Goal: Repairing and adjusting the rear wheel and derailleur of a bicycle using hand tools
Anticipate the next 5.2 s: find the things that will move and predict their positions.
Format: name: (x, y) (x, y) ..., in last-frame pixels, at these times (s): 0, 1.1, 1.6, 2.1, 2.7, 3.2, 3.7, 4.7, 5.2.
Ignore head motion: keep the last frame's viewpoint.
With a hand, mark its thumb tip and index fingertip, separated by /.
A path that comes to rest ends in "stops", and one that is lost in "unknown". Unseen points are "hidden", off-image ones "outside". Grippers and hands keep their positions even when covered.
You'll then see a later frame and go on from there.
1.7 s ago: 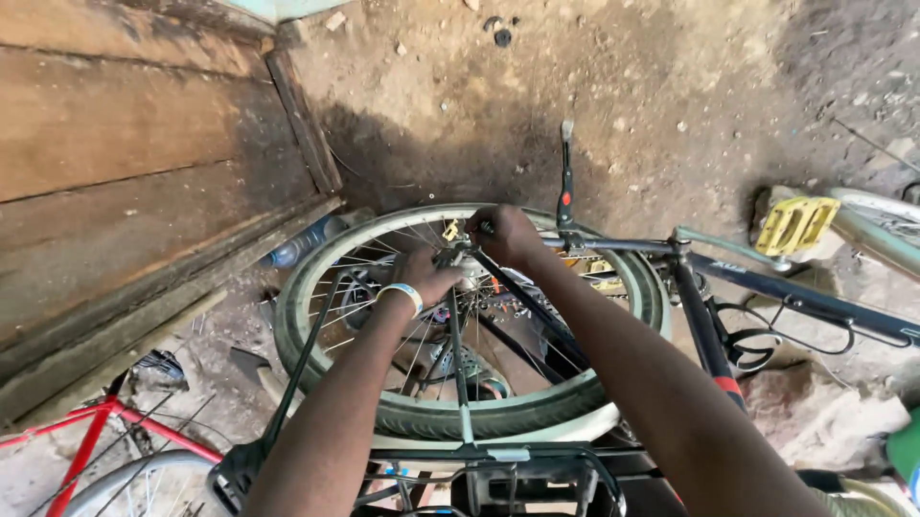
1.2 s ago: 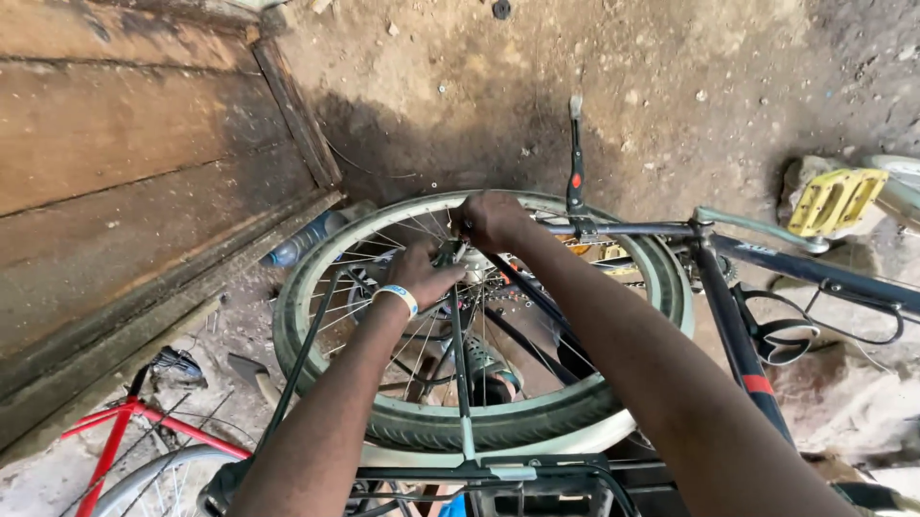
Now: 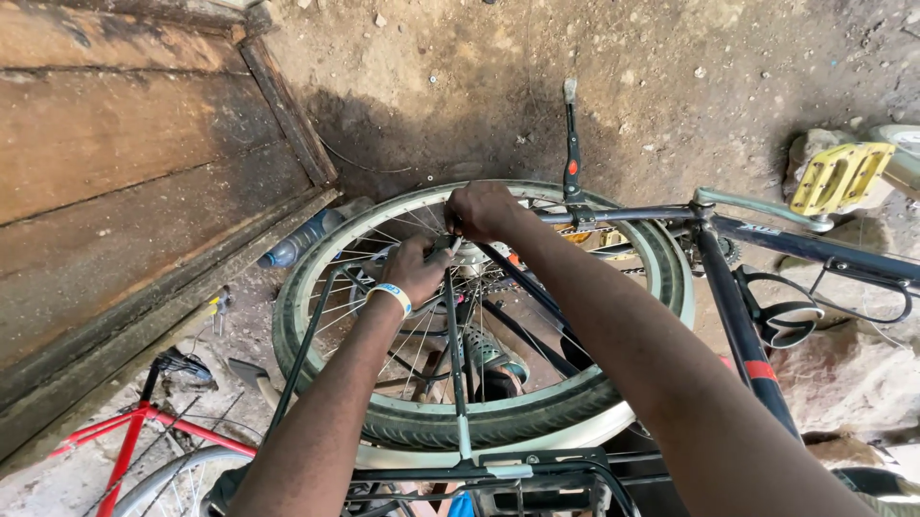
black rear rack support strut: (437, 250) (387, 345) (389, 341) (388, 340) (439, 265) (437, 249) (373, 347) (439, 235) (439, 233)
left hand: (452, 252)/(439, 252) (440, 251)/(435, 258) (442, 254)/(435, 262) (436, 282)/(415, 257) (430, 284)/(432, 286) (431, 266)/(431, 267) (439, 259)/(436, 256) (438, 255)/(433, 247) (436, 249)/(430, 238)

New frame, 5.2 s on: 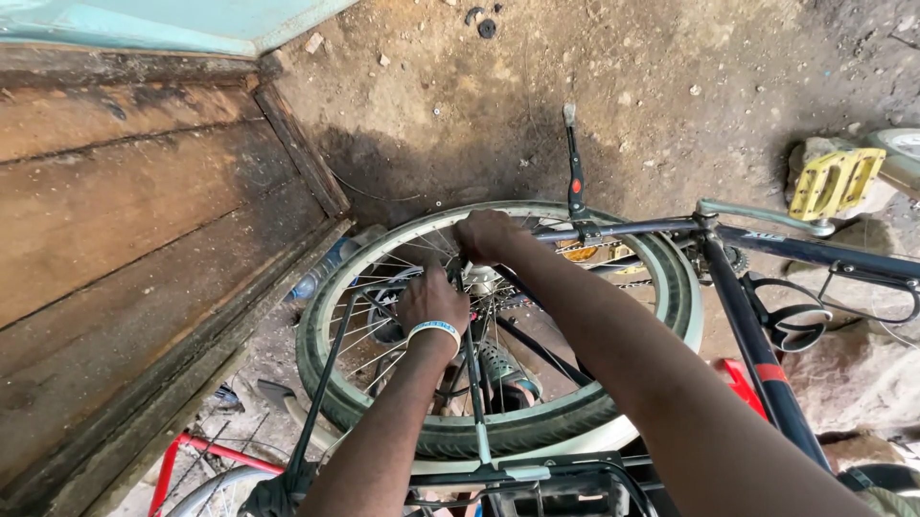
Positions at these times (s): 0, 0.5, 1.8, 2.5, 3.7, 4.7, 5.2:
right hand: (468, 253)/(467, 250) (460, 250)/(469, 244) (467, 254)/(467, 246) (456, 254)/(462, 241) (471, 251)/(467, 247) (469, 240)/(483, 230) (496, 232)/(501, 237)

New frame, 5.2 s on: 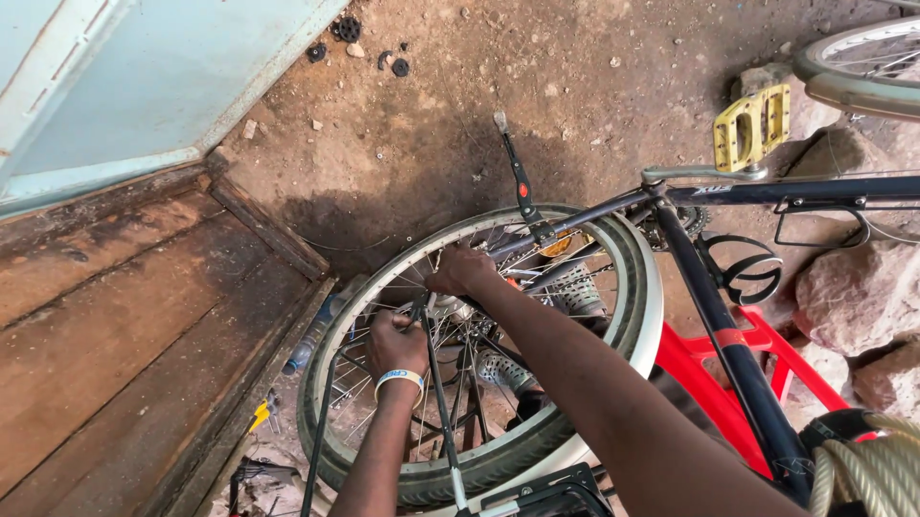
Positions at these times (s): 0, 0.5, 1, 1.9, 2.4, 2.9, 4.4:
black rear rack support strut: (417, 309) (418, 308) (420, 308) (416, 307) (415, 309) (416, 303) (410, 344)
left hand: (418, 326)/(413, 326) (420, 324)/(415, 325) (420, 323)/(411, 327) (417, 320)/(407, 324) (416, 317)/(414, 322) (421, 316)/(418, 320) (430, 276)/(440, 275)
right hand: (434, 268)/(446, 267) (426, 286)/(447, 273) (431, 282)/(442, 267) (433, 296)/(450, 302) (438, 356)/(475, 320) (445, 319)/(468, 303) (441, 309)/(460, 299)

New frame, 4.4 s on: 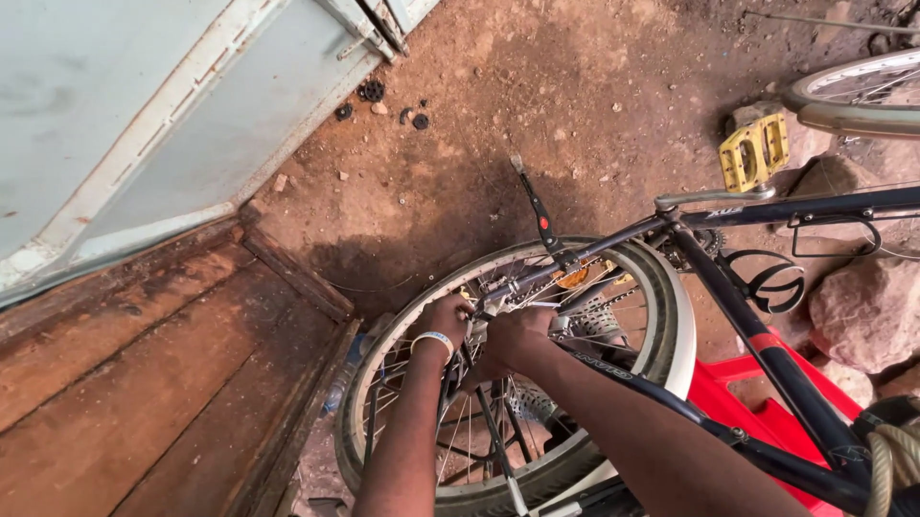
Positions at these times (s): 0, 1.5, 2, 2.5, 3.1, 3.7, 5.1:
silver folding multi-tool: (558, 326) (567, 342) (563, 344) (565, 349) (565, 355) (567, 353) hidden
black rear rack support strut: (448, 382) (462, 391) (450, 406) (445, 434) (446, 423) (451, 420) (452, 418)
left hand: (465, 316)/(473, 314) (485, 311)/(466, 314) (464, 304)/(448, 306) (478, 327)/(461, 331) (488, 331)/(467, 333) (489, 332)/(469, 335) (481, 338)/(439, 326)
right hand: (492, 346)/(506, 337) (502, 350)/(511, 350) (496, 363)/(508, 361) (500, 368)/(511, 360) (503, 381)/(512, 358) (505, 392)/(518, 360) (494, 358)/(527, 355)

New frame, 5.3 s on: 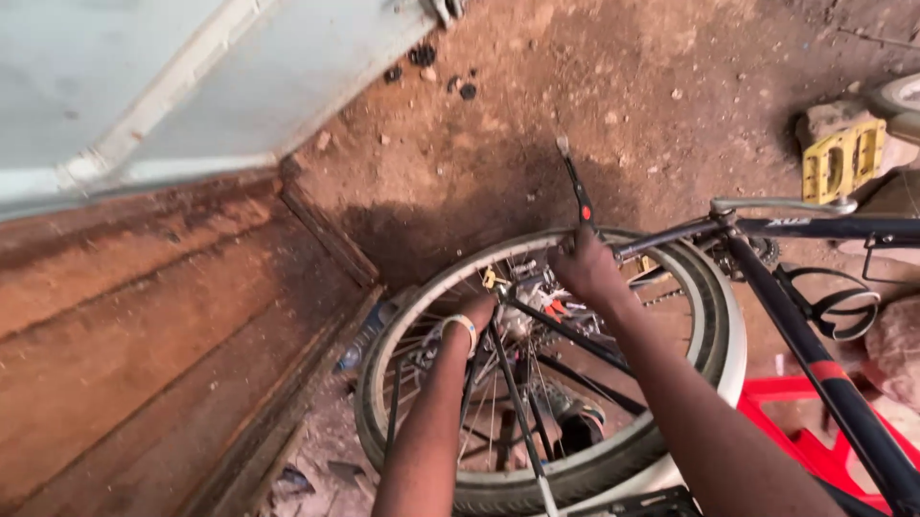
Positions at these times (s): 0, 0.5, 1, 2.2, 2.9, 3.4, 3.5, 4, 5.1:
silver folding multi-tool: (566, 247) (498, 262) (517, 262) (495, 245) (491, 245) (487, 235) (485, 242) (460, 251) (458, 266)
left hand: (519, 301)/(500, 303) (499, 301)/(498, 310) (492, 298)/(489, 307) (502, 262)/(492, 261) (463, 282)/(470, 285) (485, 270)/(484, 263) (477, 270)/(480, 265) (484, 277)/(479, 268) (484, 283)/(477, 277)
right hand: (544, 256)/(562, 250) (486, 241)/(501, 242) (498, 237)/(495, 251) (490, 244)/(470, 241) (474, 246)/(490, 244) (470, 243)/(481, 244) (468, 250)/(483, 242) (445, 276)/(431, 240) (446, 284)/(431, 262)

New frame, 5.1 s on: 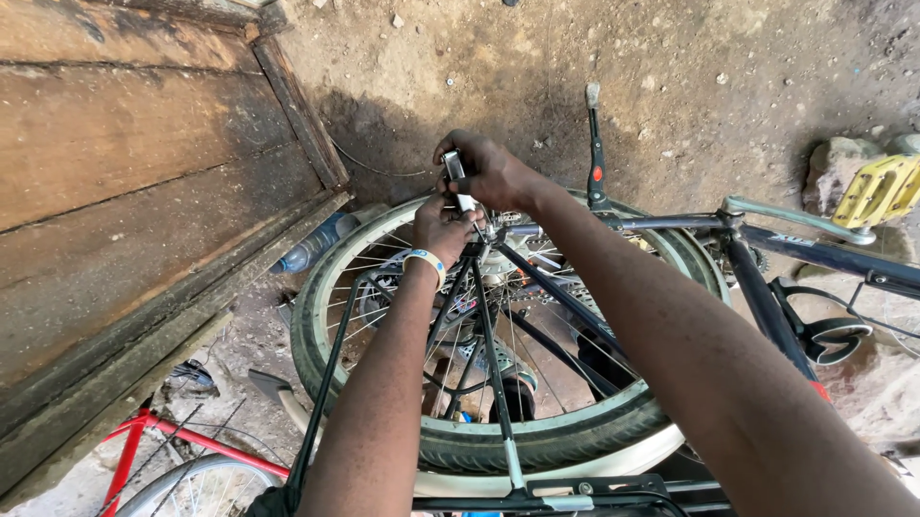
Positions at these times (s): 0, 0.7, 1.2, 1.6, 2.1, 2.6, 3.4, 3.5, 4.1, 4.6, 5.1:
silver folding multi-tool: (459, 180) (459, 181) (458, 184) (463, 182) (446, 166) (475, 163) (485, 167) (487, 164) (490, 163) stops
left hand: (480, 209)/(473, 201) (481, 205)/(470, 195) (481, 215)/(460, 202) (490, 216)/(480, 208) (498, 204)/(493, 198) (501, 210)/(499, 206) (466, 341)/(449, 317) (464, 372)/(445, 340) (466, 455)/(472, 452) (466, 465)/(477, 478) (461, 468)/(466, 477)
right hand: (443, 193)/(431, 163) (447, 194)/(432, 165) (457, 198)/(432, 176) (458, 190)/(442, 163) (447, 188)/(443, 160) (458, 170)/(480, 160) (476, 174)/(483, 163) (481, 173)/(482, 161) (480, 166)/(492, 166) (474, 168)/(480, 168) (474, 171)/(478, 183)

